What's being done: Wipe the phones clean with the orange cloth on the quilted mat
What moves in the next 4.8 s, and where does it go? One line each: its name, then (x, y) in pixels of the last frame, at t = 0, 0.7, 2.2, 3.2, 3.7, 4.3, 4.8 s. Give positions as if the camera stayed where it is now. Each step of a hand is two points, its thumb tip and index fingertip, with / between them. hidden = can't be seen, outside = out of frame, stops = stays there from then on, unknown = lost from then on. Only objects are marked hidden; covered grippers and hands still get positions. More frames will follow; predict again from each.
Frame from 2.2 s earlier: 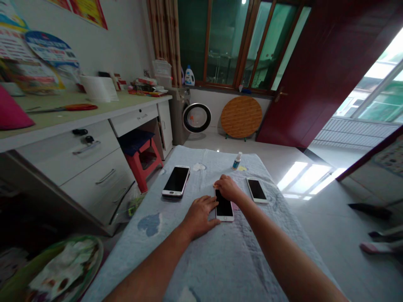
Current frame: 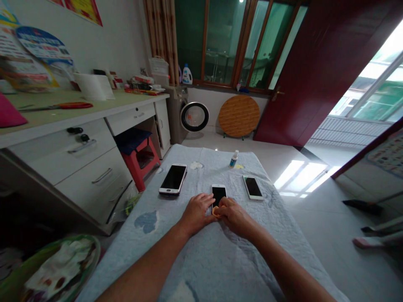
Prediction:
small orange cloth: (215, 211) (224, 187) hidden (214, 185) hidden hidden (214, 201)
left hand: (220, 219)/(217, 201) (217, 219)/(217, 200) (216, 217)/(211, 186) (216, 218)/(210, 186) (214, 215)/(208, 184) (210, 213)/(211, 185) (214, 214)/(214, 189)
right hand: (218, 214)/(218, 221) (225, 186)/(223, 188) (213, 188)/(209, 191) (217, 183)/(214, 186) (209, 187)/(207, 191) (211, 213)/(206, 216) (217, 204)/(213, 208)

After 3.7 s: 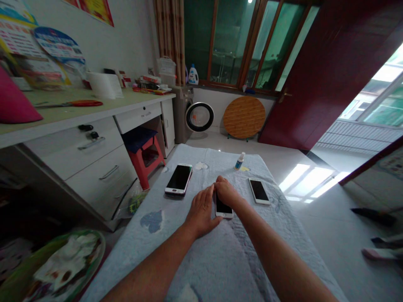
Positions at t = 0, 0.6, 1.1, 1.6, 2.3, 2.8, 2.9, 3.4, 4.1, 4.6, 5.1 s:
small orange cloth: hidden hidden (219, 203) (214, 185) (215, 206) (216, 214) (217, 215) (233, 219) (224, 213) (232, 204) (229, 188)
white-front phone with pink back: (224, 206) (223, 196) (222, 197) (224, 203) (223, 193) (224, 196) (223, 196) (224, 201) stops
left hand: (219, 218)/(214, 186) (215, 215)/(217, 187) (219, 217)/(220, 191) (222, 218)/(223, 207) (220, 214)/(217, 194) (217, 219)/(225, 202) (216, 218)/(226, 206) stops
right hand: (214, 188)/(212, 193) (216, 216)/(211, 218) (222, 207)/(218, 211) (217, 185)/(213, 187) (216, 210)/(213, 211) (219, 216)/(215, 222) (220, 217)/(217, 224) (237, 219)/(234, 227) (227, 219)/(222, 221) (232, 205)/(229, 209) (230, 188)/(228, 191)

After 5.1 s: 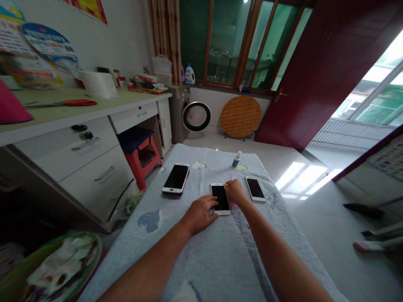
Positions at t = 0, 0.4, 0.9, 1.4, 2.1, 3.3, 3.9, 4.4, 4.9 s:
small orange cloth: (226, 186) (232, 210) (224, 205) (225, 182) (213, 184) (212, 213) (224, 218) (226, 209) (227, 208)
right hand: (227, 186)/(225, 189) (233, 210)/(230, 216) (225, 207)/(223, 212) (227, 184)/(224, 184) (216, 183)/(212, 186) (214, 214)/(210, 222) (227, 220)/(227, 228) (230, 213)/(225, 218) (229, 210)/(225, 214)

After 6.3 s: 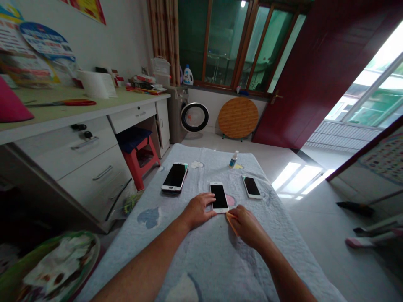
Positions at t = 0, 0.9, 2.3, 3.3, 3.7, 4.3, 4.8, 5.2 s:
small orange cloth: (230, 219) (212, 187) (227, 190) (230, 204) (228, 204) (228, 205) (219, 201) (215, 206)
left hand: (215, 214)/(217, 201) (216, 213)/(216, 205) (219, 214)/(219, 213) (220, 215)/(217, 196) (223, 214)/(216, 198) (222, 209)/(217, 196) (218, 208)/(218, 197) (217, 216)/(218, 199)
right hand: (230, 216)/(228, 224) (214, 190)/(212, 194) (228, 190)/(225, 194) (231, 204)/(229, 209) (229, 205)/(225, 208) (229, 201)/(224, 196) (220, 207)/(213, 202) (217, 210)/(212, 212)

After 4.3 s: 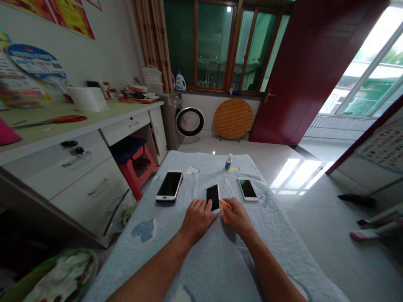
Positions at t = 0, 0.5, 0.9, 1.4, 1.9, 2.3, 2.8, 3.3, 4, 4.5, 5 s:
small orange cloth: (224, 210) (213, 207) (210, 212) (212, 214) (220, 194) (206, 193) (216, 193) (211, 191) (224, 208) (225, 226) (219, 225)
white-front phone with pink back: (213, 199) (210, 200) (215, 203) (215, 205) (216, 208) (214, 215) (217, 209) (217, 211) (215, 205) stops
left hand: (218, 214)/(213, 202) (213, 214)/(213, 203) (213, 222)/(213, 205) (215, 224)/(210, 216) (220, 226)/(214, 215) (221, 225)/(215, 213) (222, 227)/(214, 215) (222, 226)/(214, 214) (221, 222)/(213, 212) (218, 218)/(211, 212) (210, 213)/(212, 210)
right hand: (224, 206)/(220, 201) (214, 213)/(207, 209) (212, 217)/(207, 219) (215, 217)/(211, 220) (220, 192)/(220, 197) (207, 193)/(207, 196) (217, 189)/(217, 192) (212, 190)/(213, 192) (224, 207)/(224, 212) (226, 225)/(226, 234) (221, 228)/(219, 232)

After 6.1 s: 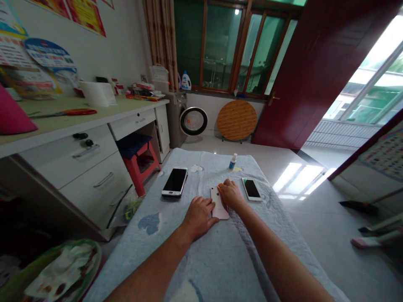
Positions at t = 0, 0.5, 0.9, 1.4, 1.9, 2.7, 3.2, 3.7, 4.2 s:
small orange cloth: (219, 190) (213, 199) (218, 212) (217, 189) (218, 188) (230, 219) (216, 217) (219, 196) (211, 191)
left hand: (219, 220)/(217, 209) (218, 219)/(214, 194) (219, 221)/(215, 204) (219, 223)/(217, 204) (219, 221)/(215, 204) (219, 220)/(216, 203) (209, 208)/(216, 205) (218, 223)/(216, 203) (218, 220)/(212, 194)
right hand: (219, 188)/(220, 191) (213, 207)/(212, 205) (219, 216)/(217, 217) (217, 187)/(217, 189) (217, 186)/(219, 188) (231, 218)/(231, 225) (218, 218)/(216, 221) (218, 195)/(219, 198) (211, 191)/(211, 193)

